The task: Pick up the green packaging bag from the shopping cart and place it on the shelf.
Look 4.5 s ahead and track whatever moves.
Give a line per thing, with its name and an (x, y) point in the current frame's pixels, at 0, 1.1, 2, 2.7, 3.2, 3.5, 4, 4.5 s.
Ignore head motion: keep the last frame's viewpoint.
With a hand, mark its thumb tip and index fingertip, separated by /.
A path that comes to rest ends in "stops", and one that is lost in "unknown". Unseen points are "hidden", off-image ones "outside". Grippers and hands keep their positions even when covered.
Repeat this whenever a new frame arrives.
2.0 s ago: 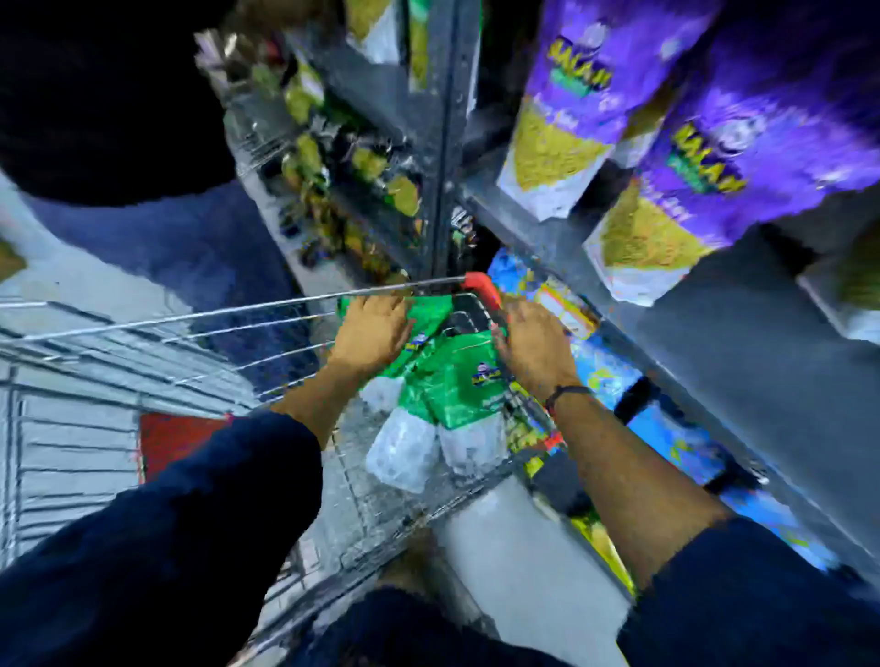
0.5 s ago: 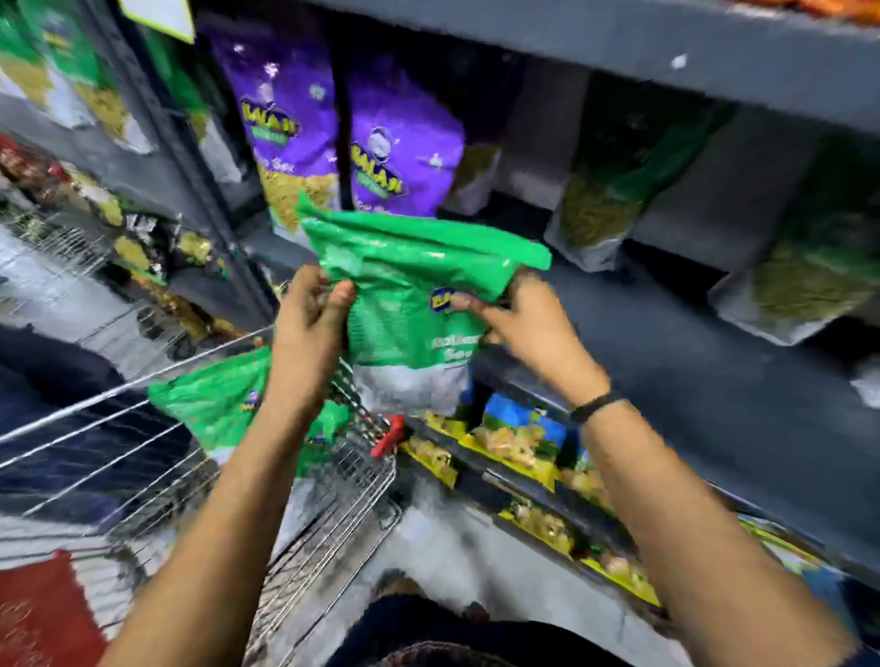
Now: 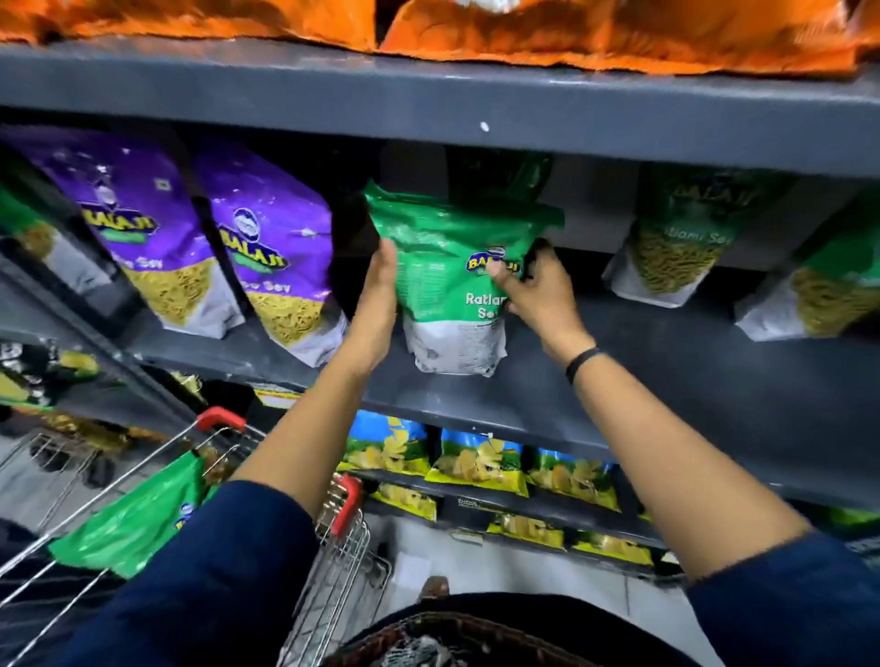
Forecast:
green Balaji snack bag: (264, 567) (264, 567) (253, 545) (236, 551) (257, 450) (509, 379) (674, 271) (686, 285)
left hand: (389, 237)/(417, 249) (398, 292)/(412, 297) (191, 591)/(186, 609) (220, 613)/(181, 595) (242, 581)/(211, 511) (523, 505)/(475, 424) (658, 351)/(628, 294) (679, 368)/(653, 354)
right hand: (482, 263)/(504, 251) (519, 317)/(504, 324) (252, 546)/(254, 547) (200, 573)/(241, 555) (267, 538)/(277, 478) (544, 470)/(550, 421) (690, 333)/(713, 302) (737, 344)/(734, 355)

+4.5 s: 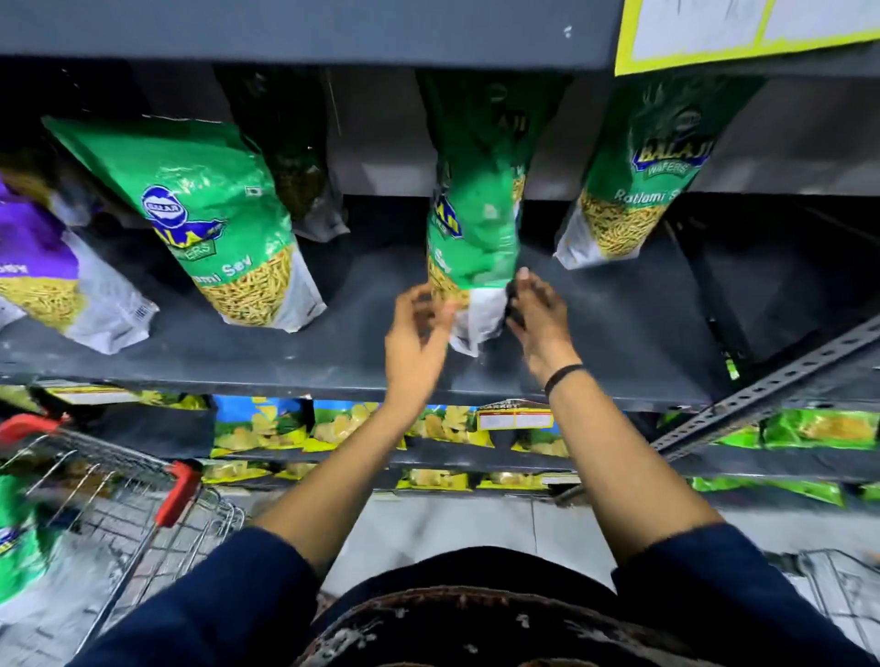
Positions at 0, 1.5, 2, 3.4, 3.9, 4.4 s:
green Balaji snack bag: (22, 553) (22, 553) (25, 548) (297, 382) (656, 247) (659, 236)
left hand: (446, 303)/(435, 293) outside outside (255, 400)/(253, 401) (641, 226)/(635, 215) (612, 238)/(621, 243)
right hand: (521, 273)/(516, 284) (53, 479)/(66, 466) outside (354, 368)/(359, 366) (747, 204)/(749, 236) (699, 300)/(707, 295)

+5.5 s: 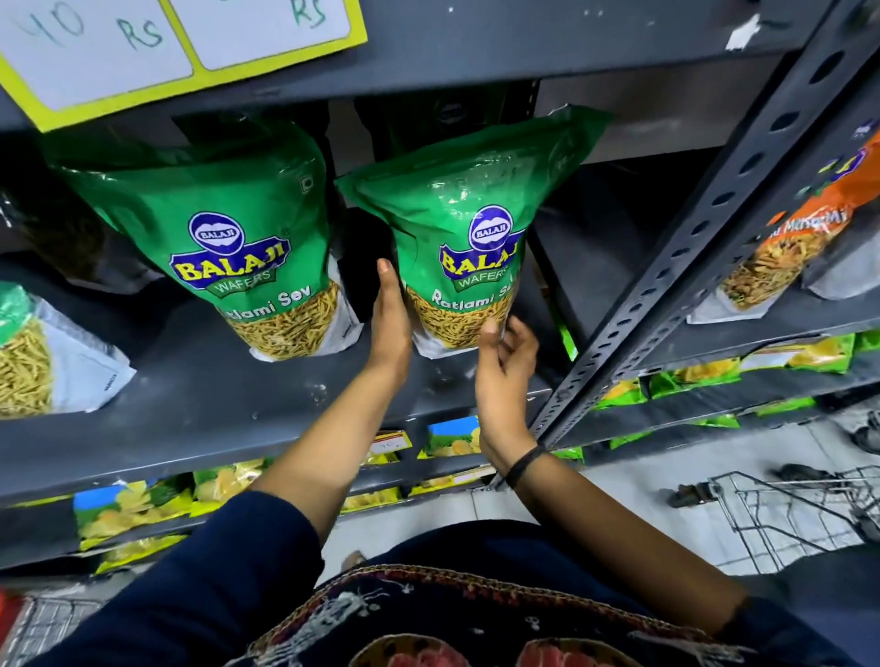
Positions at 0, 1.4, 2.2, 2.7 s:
green Balaji snack bag: (44, 358) (44, 358) outside outside
green Balaji snack bag: (236, 245) (212, 294) (204, 294) (204, 294)
green Balaji snack bag: (465, 241) (497, 246) stops
left hand: (387, 257)/(416, 257) (164, 369)/(187, 360) outside outside
right hand: (483, 323)/(495, 319) (250, 398)/(331, 332) (22, 414)/(109, 335) (63, 435)/(139, 363)

